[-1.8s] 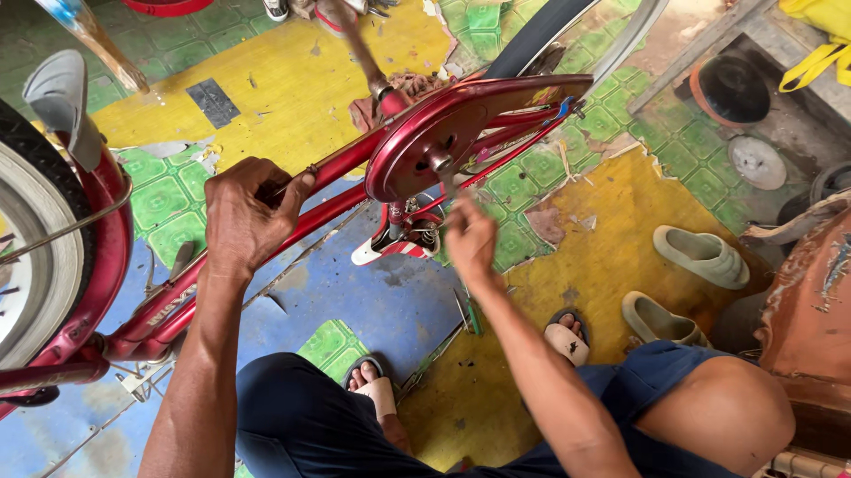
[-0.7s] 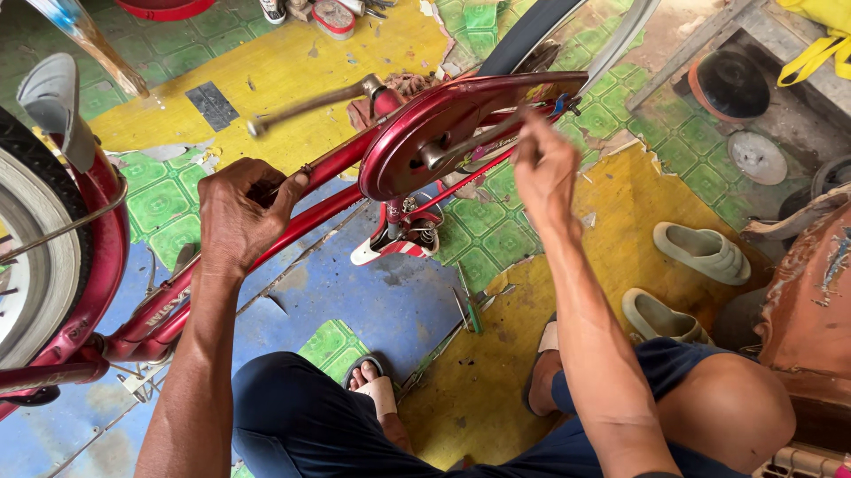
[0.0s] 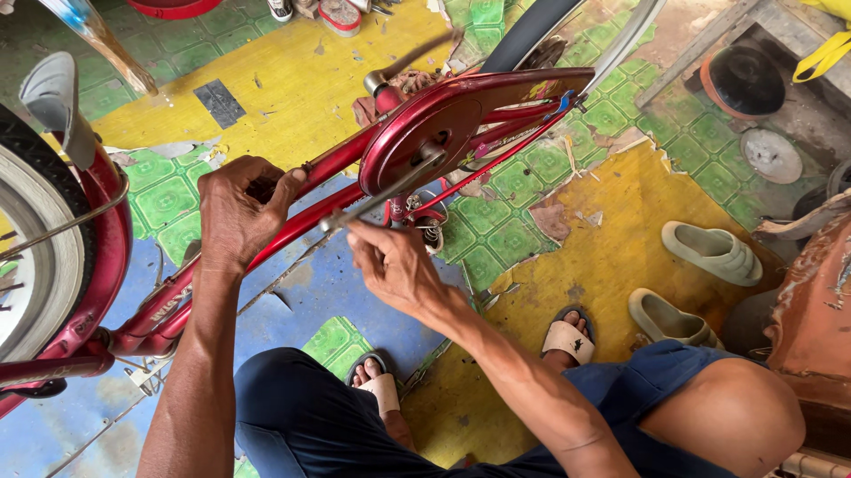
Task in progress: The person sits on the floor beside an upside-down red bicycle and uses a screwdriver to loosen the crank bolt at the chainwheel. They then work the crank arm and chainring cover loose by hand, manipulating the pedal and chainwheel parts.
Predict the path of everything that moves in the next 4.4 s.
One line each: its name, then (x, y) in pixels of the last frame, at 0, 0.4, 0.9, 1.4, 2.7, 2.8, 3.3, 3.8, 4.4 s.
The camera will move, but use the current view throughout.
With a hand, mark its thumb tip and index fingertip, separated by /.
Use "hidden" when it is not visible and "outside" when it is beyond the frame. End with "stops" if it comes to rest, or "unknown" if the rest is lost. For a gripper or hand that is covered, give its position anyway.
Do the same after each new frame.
metal bicycle crank arm: (383, 194) (452, 100) (464, 165) (400, 201) (444, 182) (428, 193) (391, 200) (381, 199) (381, 199)
green-handled screwdriver: (475, 307) (475, 307) (475, 307) (475, 307) (475, 307) (475, 307) (475, 307) (475, 307) (501, 262)
left hand: (300, 174)/(280, 186) (301, 176)/(285, 187) (305, 177)/(286, 187) (302, 176)/(284, 187) (303, 178)/(285, 187) (302, 177)/(285, 188) (300, 177)/(280, 187) (294, 180)/(275, 189) (253, 227)/(225, 228)
right hand: (361, 244)/(341, 219) (459, 138)/(443, 92) (495, 188)/(481, 175) (393, 241)/(384, 229) (460, 209)/(447, 190) (443, 223)/(431, 201) (390, 230)/(374, 216) (466, 305)/(480, 296) (498, 248)/(490, 251)

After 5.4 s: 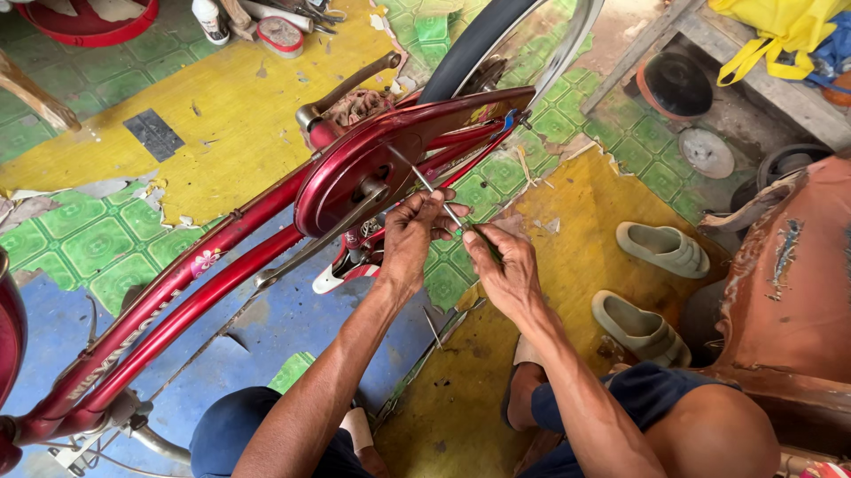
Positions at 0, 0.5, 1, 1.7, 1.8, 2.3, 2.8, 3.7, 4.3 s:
metal bicycle crank arm: (323, 239) (323, 239) (323, 239) (323, 239) (323, 239) (323, 239) (323, 239) (321, 235) (332, 212)
green-handled screwdriver: (452, 215) (458, 218) (460, 219) (462, 217) (462, 218) (457, 215) (458, 216) (402, 259) (405, 319)
left hand: (436, 194)/(452, 198) (438, 191)/(453, 196) (442, 192)/(457, 197) (438, 190)/(457, 190) (438, 190)/(457, 190) (435, 190)/(447, 186) (410, 175)/(414, 174) (305, 277)/(295, 268) (242, 225)/(213, 205)
right hand: (467, 238)/(461, 240) (477, 228)/(460, 238) (483, 229)/(474, 239) (465, 240)/(485, 221) (463, 239)/(485, 216) (458, 229)/(465, 220) (460, 231)/(467, 220) (407, 251)/(411, 232) (290, 259)/(241, 245)

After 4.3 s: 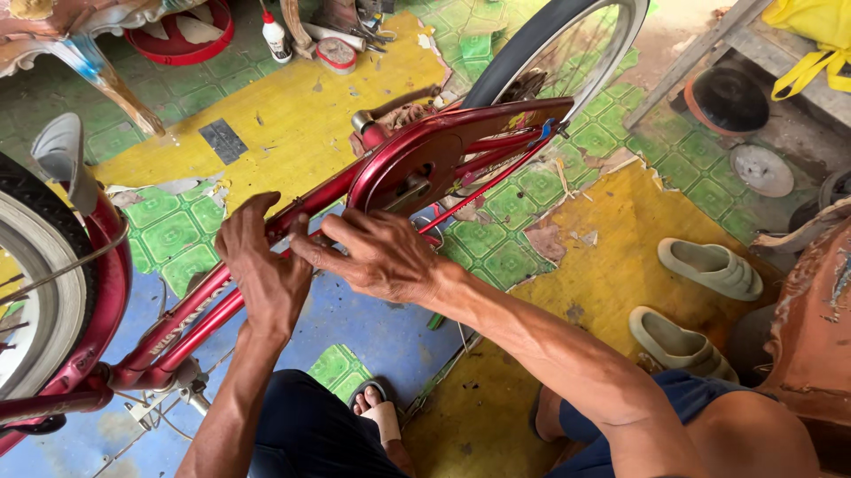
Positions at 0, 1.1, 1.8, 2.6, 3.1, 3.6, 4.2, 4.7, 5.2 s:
metal bicycle crank arm: (383, 200) (466, 177) (375, 208) (444, 202) (372, 213) (469, 147) (452, 186) (392, 232) (392, 232)
left hand: (298, 220)/(276, 201) (307, 221)/(293, 207) (268, 217)/(281, 208) (276, 215)/(282, 207) (276, 216)/(280, 206) (284, 216)/(283, 206) (287, 222)/(283, 207) (291, 225)/(283, 209) (295, 225)/(285, 208)
right hand: (338, 251)/(298, 236) (504, 165)/(501, 171) (355, 248)/(333, 231) (462, 221)/(449, 208) (372, 255)/(351, 233) (480, 171)/(477, 164) (470, 183)/(469, 179) (462, 185)/(462, 185) (463, 170)/(462, 174)

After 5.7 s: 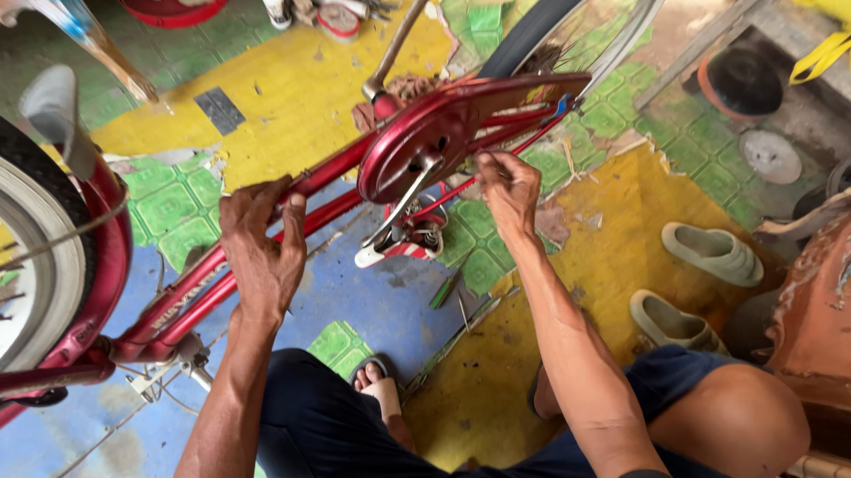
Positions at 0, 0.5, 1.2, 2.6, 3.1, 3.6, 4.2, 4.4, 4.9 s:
metal bicycle crank arm: (400, 204) (400, 204) (400, 204) (409, 193) (410, 190) (410, 191) (410, 191) (409, 191) (404, 201)
green-handled screwdriver: (449, 283) (449, 283) (457, 272) (506, 193) (505, 193) (508, 189) (509, 188) (508, 185) (509, 260)
left hand: (298, 198)/(286, 180) (294, 209)/(276, 188) (293, 215)/(275, 194) (419, 248)/(408, 226) (413, 236)/(406, 219) (411, 235)/(406, 224) (409, 235)/(404, 226) (408, 235)/(402, 226) (396, 235)/(372, 228)
right hand: (484, 165)/(478, 169) (451, 320)/(467, 300) (440, 276)/(449, 281) (523, 226)/(526, 199) (513, 221)/(532, 210) (517, 216)/(535, 208) (517, 213)/(532, 209) (528, 199)/(523, 208) (506, 249)/(510, 264)

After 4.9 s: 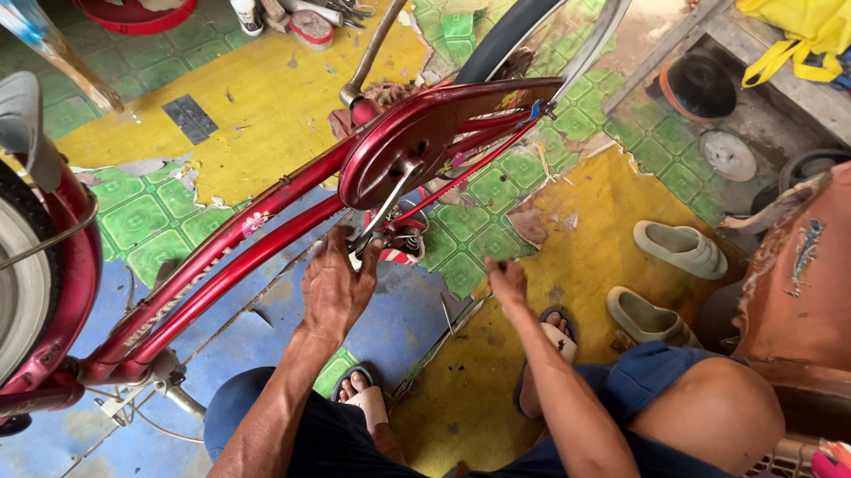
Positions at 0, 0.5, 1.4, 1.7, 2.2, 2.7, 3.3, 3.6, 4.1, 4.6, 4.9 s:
metal bicycle crank arm: (384, 207) (365, 207) (455, 122) (454, 160) (361, 196) (453, 146) (365, 183) (456, 121) (388, 207) (360, 195) (361, 196)
green-handled screwdriver: (489, 263) (488, 269) (482, 301) stops
left hand: (377, 241)/(352, 235) (302, 215)/(308, 226) (261, 196)/(259, 199) (268, 201)/(267, 202) (213, 187)/(247, 193) (230, 190)/(249, 196) (225, 195)/(246, 199) (229, 195)/(248, 199) (230, 196)/(245, 201) (228, 198)/(239, 202) (228, 207)/(238, 209)
right hand: (485, 252)/(490, 267) (432, 239)/(442, 216) (511, 50)/(515, 57) (486, 165)/(484, 161) (335, 238)/(311, 224) (497, 157)/(488, 124) (347, 237)/(318, 210) (470, 131)/(471, 93) (386, 257)/(377, 240) (352, 243)/(340, 209) (439, 227)/(431, 219)

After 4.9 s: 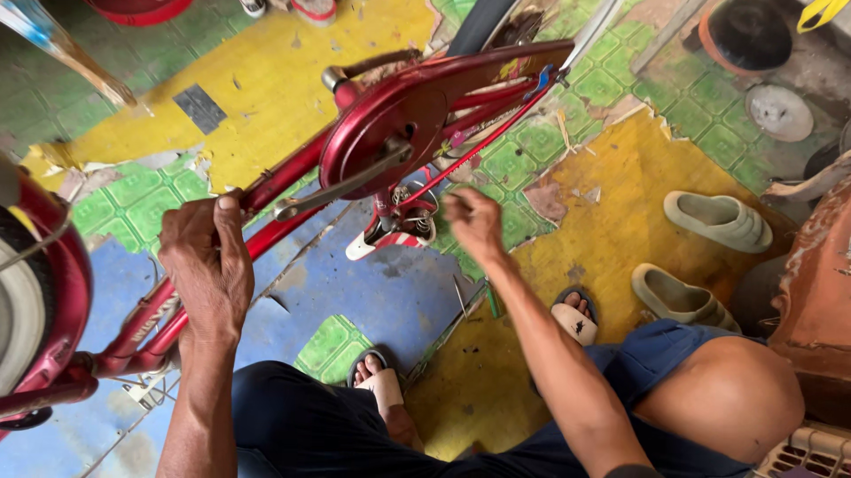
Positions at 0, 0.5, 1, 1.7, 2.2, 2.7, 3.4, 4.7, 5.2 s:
green-handled screwdriver: (492, 299) (489, 267) (524, 147) (472, 161) (458, 157) (470, 174) (493, 153) (517, 141) (529, 128)
left hand: (227, 200)/(239, 200) (241, 221)/(231, 215) (451, 181)/(454, 174) (459, 151)/(473, 149) (469, 150)/(467, 153) (462, 145)/(475, 138) (438, 146)/(452, 145) (430, 149)/(436, 145) (430, 146)/(433, 143)
right hand: (452, 206)/(443, 199) (471, 283)/(493, 264) (504, 190)/(498, 189) (498, 201)/(492, 201) (493, 202)/(513, 175) (494, 164)/(489, 180) (467, 172)/(473, 184) (456, 170)/(470, 178) (466, 164)/(476, 169)

